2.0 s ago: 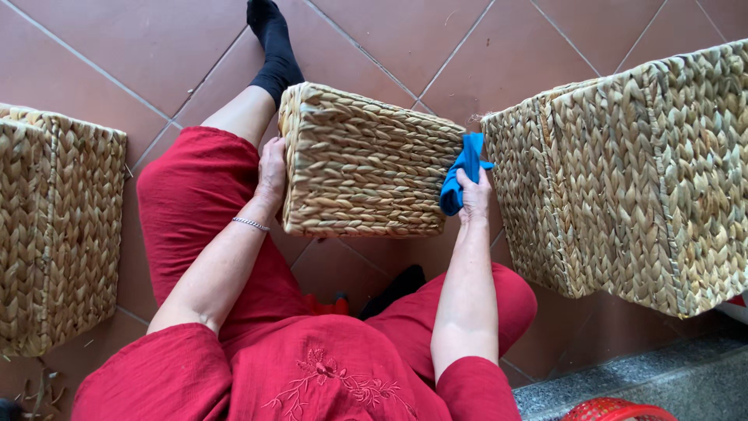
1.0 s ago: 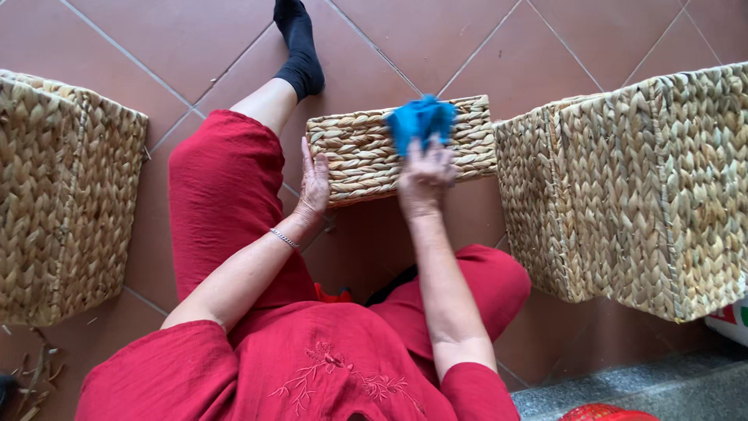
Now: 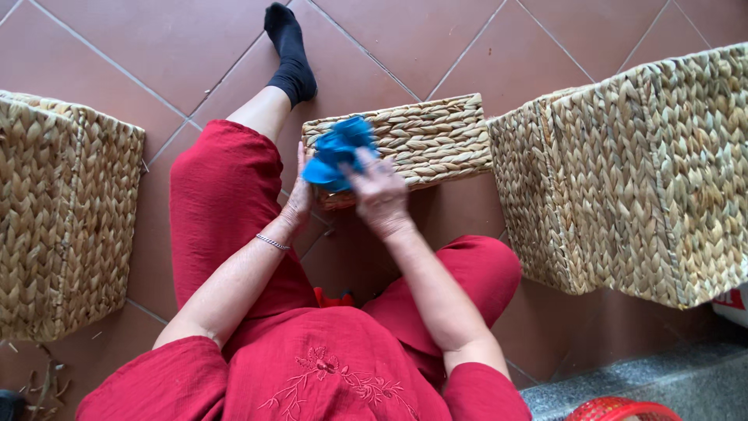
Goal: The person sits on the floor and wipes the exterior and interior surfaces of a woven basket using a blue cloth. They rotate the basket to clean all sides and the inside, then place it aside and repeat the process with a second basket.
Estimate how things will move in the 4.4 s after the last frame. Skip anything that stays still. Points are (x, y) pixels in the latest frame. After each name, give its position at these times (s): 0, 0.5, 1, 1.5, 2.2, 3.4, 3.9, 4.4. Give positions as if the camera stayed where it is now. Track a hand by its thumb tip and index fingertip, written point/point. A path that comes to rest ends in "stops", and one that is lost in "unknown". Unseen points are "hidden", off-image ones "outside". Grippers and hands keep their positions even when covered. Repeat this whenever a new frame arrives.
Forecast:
blue cloth: (339, 152) (345, 157) (459, 137) (428, 151) (416, 137) (443, 134) (410, 140) (373, 147)
left hand: (312, 154)/(306, 139) (310, 156)/(296, 137) (317, 152)/(299, 132) (317, 152)/(299, 131) (321, 150)/(300, 130) (397, 149)/(380, 127) (362, 142)/(381, 134) (348, 139)/(362, 141)
right hand: (364, 179)/(342, 160) (361, 190)/(348, 164) (446, 157)/(464, 133) (446, 153)/(476, 133) (439, 142)/(433, 136) (484, 149)/(472, 132) (459, 152)/(457, 124) (395, 162)/(418, 130)

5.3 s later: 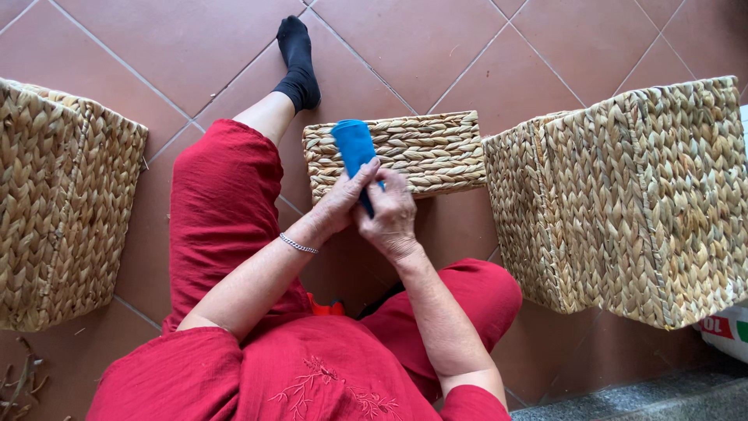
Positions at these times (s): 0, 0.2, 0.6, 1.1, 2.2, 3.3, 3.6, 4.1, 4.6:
small woven basket: (395, 157) (395, 157) (395, 157) (394, 164) (395, 162) (397, 158) (397, 158) (397, 168) (394, 204)
blue cloth: (356, 158) (351, 167) (355, 165) (476, 166) (380, 176) (402, 132) (344, 139) (480, 145) (486, 180)
left hand: (370, 162)/(374, 158) (352, 157)/(374, 162) (344, 161)/(366, 164) (327, 173)/(307, 150) (314, 171)/(306, 154) (349, 210)/(301, 152) (346, 210)/(303, 159) (335, 160)/(301, 120) (357, 201)/(340, 203)
right hand: (363, 197)/(374, 174) (361, 192)/(369, 167) (350, 203)/(381, 153) (461, 181)/(493, 159) (380, 207)/(387, 179) (378, 154)/(398, 131) (355, 166)/(350, 141) (467, 161)/(487, 141) (472, 197)/(493, 175)

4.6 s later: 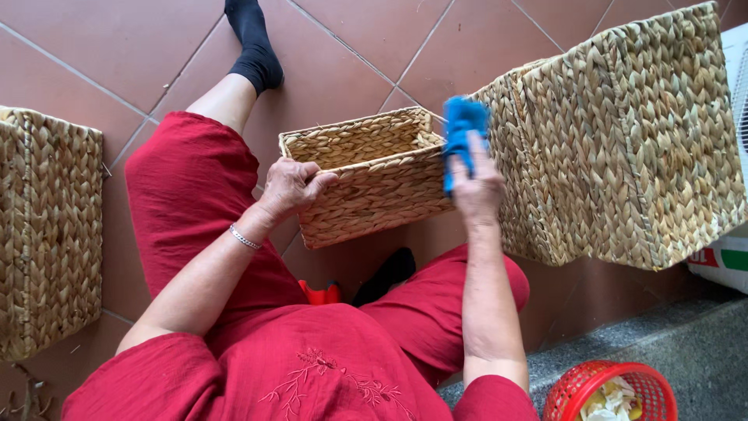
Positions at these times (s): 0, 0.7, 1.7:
small woven basket: (372, 175) (380, 190) (352, 144)
blue cloth: (464, 138) (494, 173) (421, 184)
left hand: (334, 177)/(317, 182) (344, 223)/(328, 213) (307, 164)/(284, 144)
right hand: (452, 159)/(471, 132) (487, 176)/(507, 158) (403, 200)/(421, 173)

